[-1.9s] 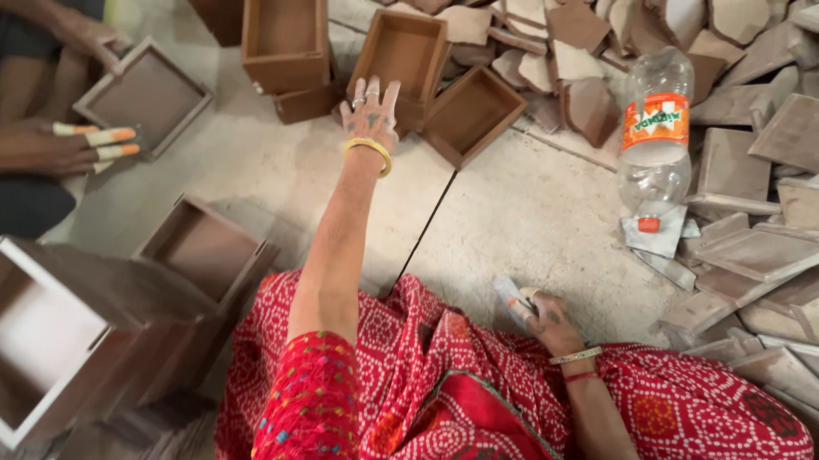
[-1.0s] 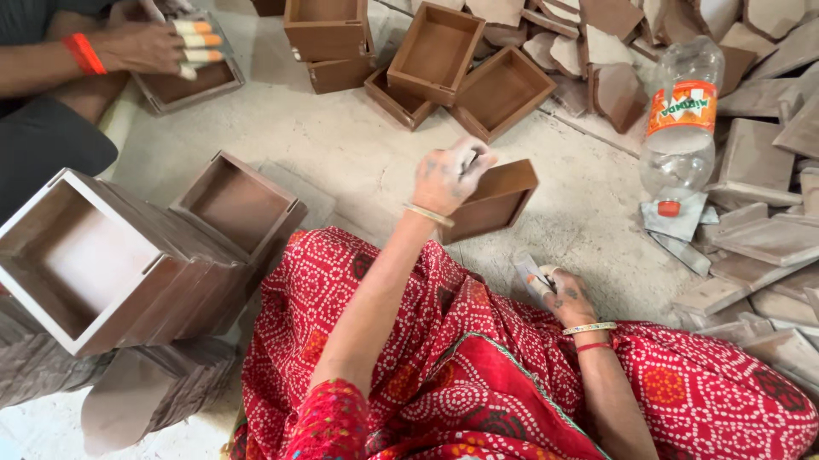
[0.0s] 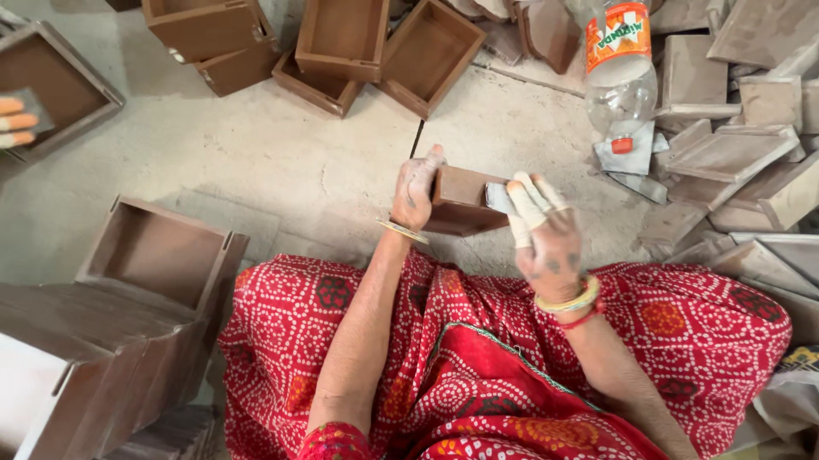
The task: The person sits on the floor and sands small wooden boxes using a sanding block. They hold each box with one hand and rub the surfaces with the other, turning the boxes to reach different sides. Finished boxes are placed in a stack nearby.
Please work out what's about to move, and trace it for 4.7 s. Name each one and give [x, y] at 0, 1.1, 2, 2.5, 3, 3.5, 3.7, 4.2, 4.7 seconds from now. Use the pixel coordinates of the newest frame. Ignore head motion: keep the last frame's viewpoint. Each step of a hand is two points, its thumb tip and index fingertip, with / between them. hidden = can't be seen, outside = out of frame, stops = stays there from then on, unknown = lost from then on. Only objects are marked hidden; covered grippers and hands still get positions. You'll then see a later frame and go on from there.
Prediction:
small brown wooden box: [471, 202] [462, 213] [457, 213] [461, 203] [473, 205] [482, 207] [478, 210] [472, 211] [471, 210]
grey sandpaper piece: [502, 197] [487, 186] [455, 192] [489, 189] [523, 188] [468, 180] [442, 188] [440, 196] [448, 205]
left hand: [427, 165]/[434, 170] [458, 180]/[465, 171] [441, 172]/[446, 190] [434, 158]/[444, 183] [421, 187]/[425, 172] [426, 169]/[426, 196] [415, 171]/[419, 195] [409, 168]/[414, 197] [410, 163]/[411, 195]
right hand: [521, 215]/[526, 191] [471, 240]/[501, 178] [474, 217]/[484, 180] [479, 213]/[488, 178] [533, 204]/[517, 204] [472, 214]/[480, 180] [464, 225]/[467, 193] [444, 233]/[457, 188] [433, 246]/[444, 198]

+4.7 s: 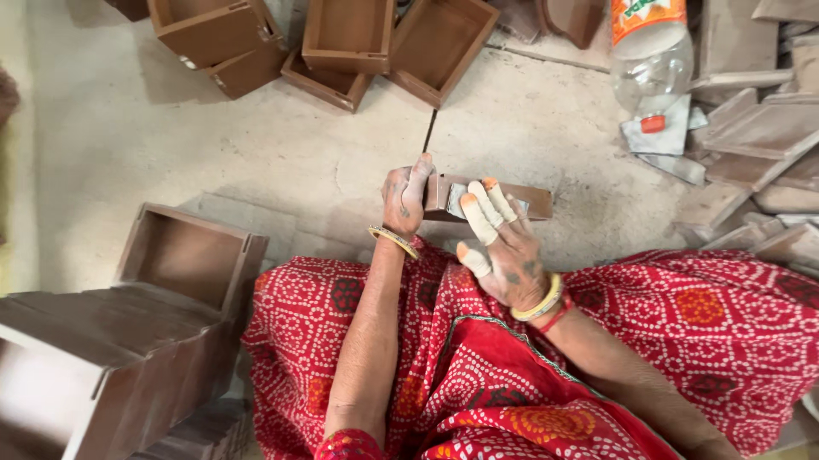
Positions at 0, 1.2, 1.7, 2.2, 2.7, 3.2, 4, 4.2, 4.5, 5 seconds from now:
small brown wooden box: [489, 201] [482, 217] [502, 210] [496, 203] [478, 206] [522, 180] [503, 194] [493, 197] [522, 185] [486, 190]
grey sandpaper piece: [462, 199] [529, 174] [547, 169] [509, 182] [541, 163] [514, 154] [504, 163] [482, 170] [464, 184] [486, 166]
left hand: [424, 156]/[426, 187] [424, 191]/[429, 216] [445, 190]/[450, 206] [441, 187]/[441, 189] [410, 184]/[422, 214] [464, 164]/[466, 166] [454, 169]/[460, 193] [445, 173]/[454, 197] [458, 174]/[464, 195] [440, 163]/[447, 186]
right hand: [448, 242]/[458, 192] [525, 207]/[529, 184] [544, 194]/[548, 170] [502, 213]/[512, 179] [547, 189]/[545, 172] [520, 207]/[536, 175] [502, 215]/[512, 170] [496, 213]/[506, 173] [499, 226]/[504, 181] [495, 216]/[499, 173]

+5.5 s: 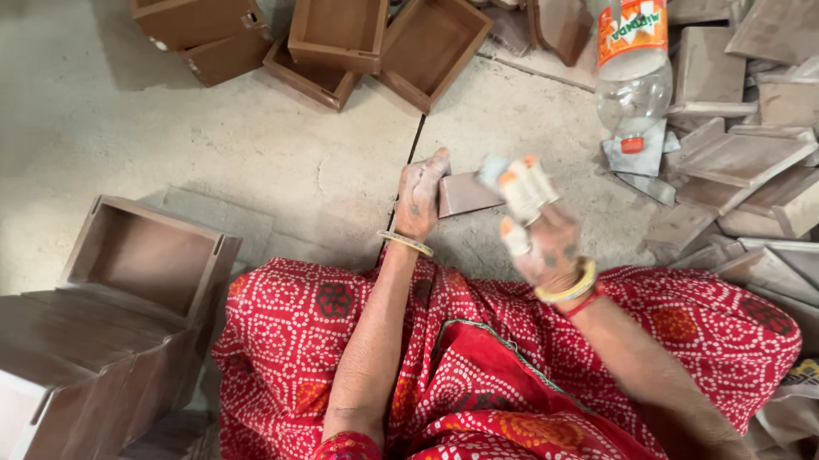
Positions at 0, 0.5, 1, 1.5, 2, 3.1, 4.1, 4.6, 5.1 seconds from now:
small brown wooden box: [484, 192] [504, 201] [508, 198] [478, 197] [462, 204] [482, 211] [459, 207] [489, 212] [461, 210]
grey sandpaper piece: [493, 172] [439, 205] [423, 203] [536, 145] [473, 174] [427, 182] [485, 187] [442, 193] [511, 182]
left hand: [438, 161]/[441, 189] [448, 160]/[445, 194] [444, 171]/[452, 197] [420, 169]/[429, 192] [407, 167]/[415, 187] [414, 170]/[422, 183] [406, 168]/[412, 194] [414, 172]/[421, 195] [407, 173]/[410, 202]
right hand: [487, 222]/[491, 183] [464, 253]/[465, 206] [458, 248]/[458, 203] [540, 192]/[545, 169] [482, 210]/[490, 184] [438, 240]/[457, 198] [471, 228]/[488, 201] [447, 240]/[462, 204] [500, 219]/[507, 196]

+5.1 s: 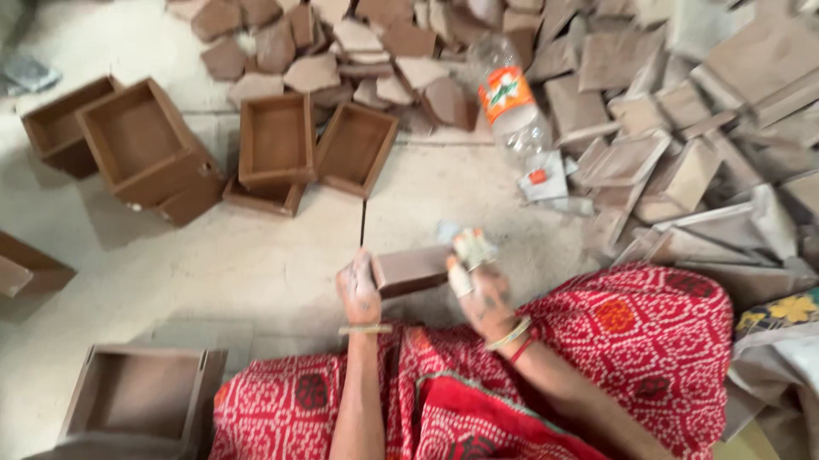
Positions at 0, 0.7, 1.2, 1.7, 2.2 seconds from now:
small brown wooden box: [418, 270] [439, 257] [422, 263] [417, 263] [419, 250]
grey sandpaper piece: [449, 234] [493, 204] [410, 234] [410, 239] [430, 212]
left hand: [362, 252]/[373, 276] [373, 252]/[390, 264] [416, 246]/[423, 261] [387, 244]/[401, 264] [365, 243]/[381, 266]
right hand: [449, 268]/[451, 247] [502, 243]/[502, 217] [434, 282]/[436, 247] [437, 276]/[437, 237] [446, 250]/[442, 226]

